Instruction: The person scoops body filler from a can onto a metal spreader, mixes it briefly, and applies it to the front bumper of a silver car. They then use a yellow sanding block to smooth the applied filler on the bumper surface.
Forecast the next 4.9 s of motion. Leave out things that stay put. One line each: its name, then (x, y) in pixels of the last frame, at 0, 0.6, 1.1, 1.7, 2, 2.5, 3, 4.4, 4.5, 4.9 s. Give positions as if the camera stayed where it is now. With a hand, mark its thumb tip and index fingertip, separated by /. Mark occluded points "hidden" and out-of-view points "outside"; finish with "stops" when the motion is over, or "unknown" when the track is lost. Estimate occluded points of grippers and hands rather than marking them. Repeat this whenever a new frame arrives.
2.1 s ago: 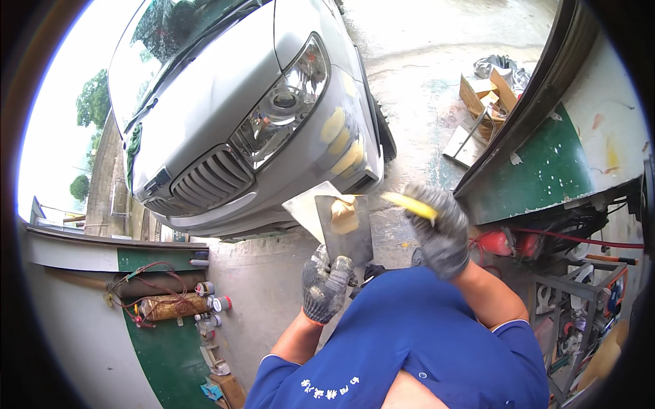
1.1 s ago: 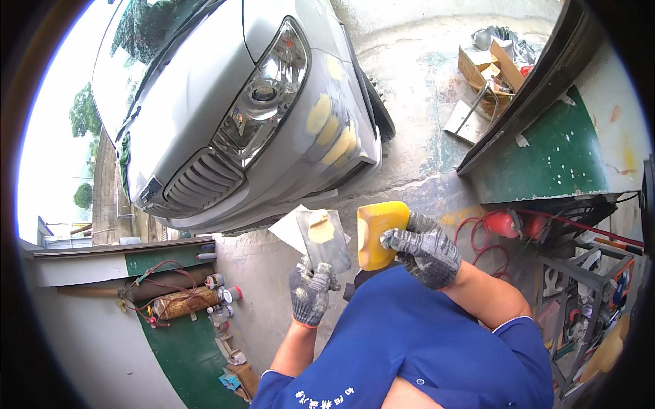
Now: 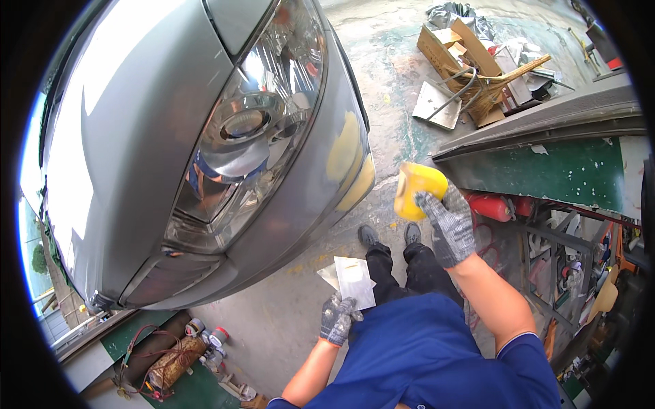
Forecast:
yellow plastic spreader: (419, 190) (366, 133) (350, 157) (365, 127) (364, 123) (331, 206) (367, 121) (335, 188) (332, 194) (371, 187)
right hand: (421, 197)/(420, 182) (376, 143)/(371, 121) (366, 172)/(352, 144) (371, 142)/(367, 115) (373, 142)/(365, 114) (346, 221)/(327, 194) (378, 137)/(369, 108) (351, 202)/(335, 177) (347, 209)/(333, 186) (371, 197)/(369, 177)

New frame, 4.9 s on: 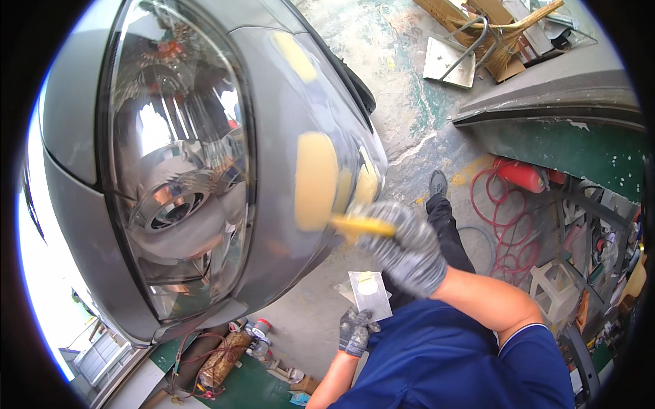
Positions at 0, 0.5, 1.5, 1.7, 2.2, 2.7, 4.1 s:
yellow plastic spreader: (362, 225) (341, 128) (449, 179) (445, 237) (409, 301) (370, 173) (331, 258)
metal putty scrapers with filler: (366, 293) (372, 301) (381, 293) (376, 292) (364, 290) (369, 301) (361, 305)
left hand: (368, 312)/(373, 306) (374, 318)/(377, 309) (387, 316)/(390, 311) (390, 317)/(393, 317) (401, 323)/(394, 316) (380, 322)/(382, 319) (372, 320)/(374, 317)
right hand: (364, 239)/(358, 211) (359, 134)/(340, 110) (459, 183)/(453, 167) (447, 245)/(444, 223) (420, 310)/(408, 298) (375, 182)/(371, 157) (347, 257)/(333, 244)

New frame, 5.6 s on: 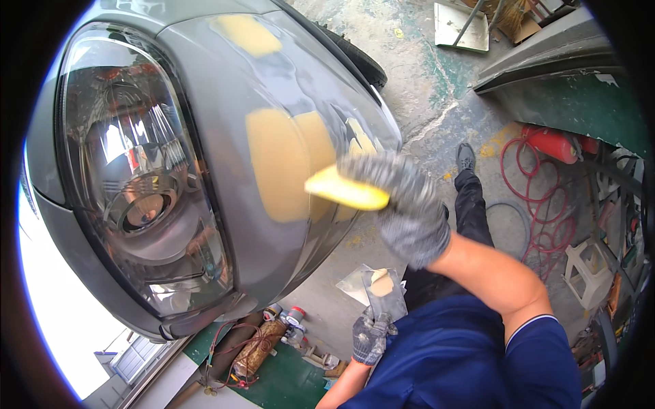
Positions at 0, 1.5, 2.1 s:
yellow plastic spreader: (347, 190) (336, 171) (281, 121)
right hand: (367, 190)/(347, 171) (351, 184)/(335, 158) (315, 131)/(274, 100)

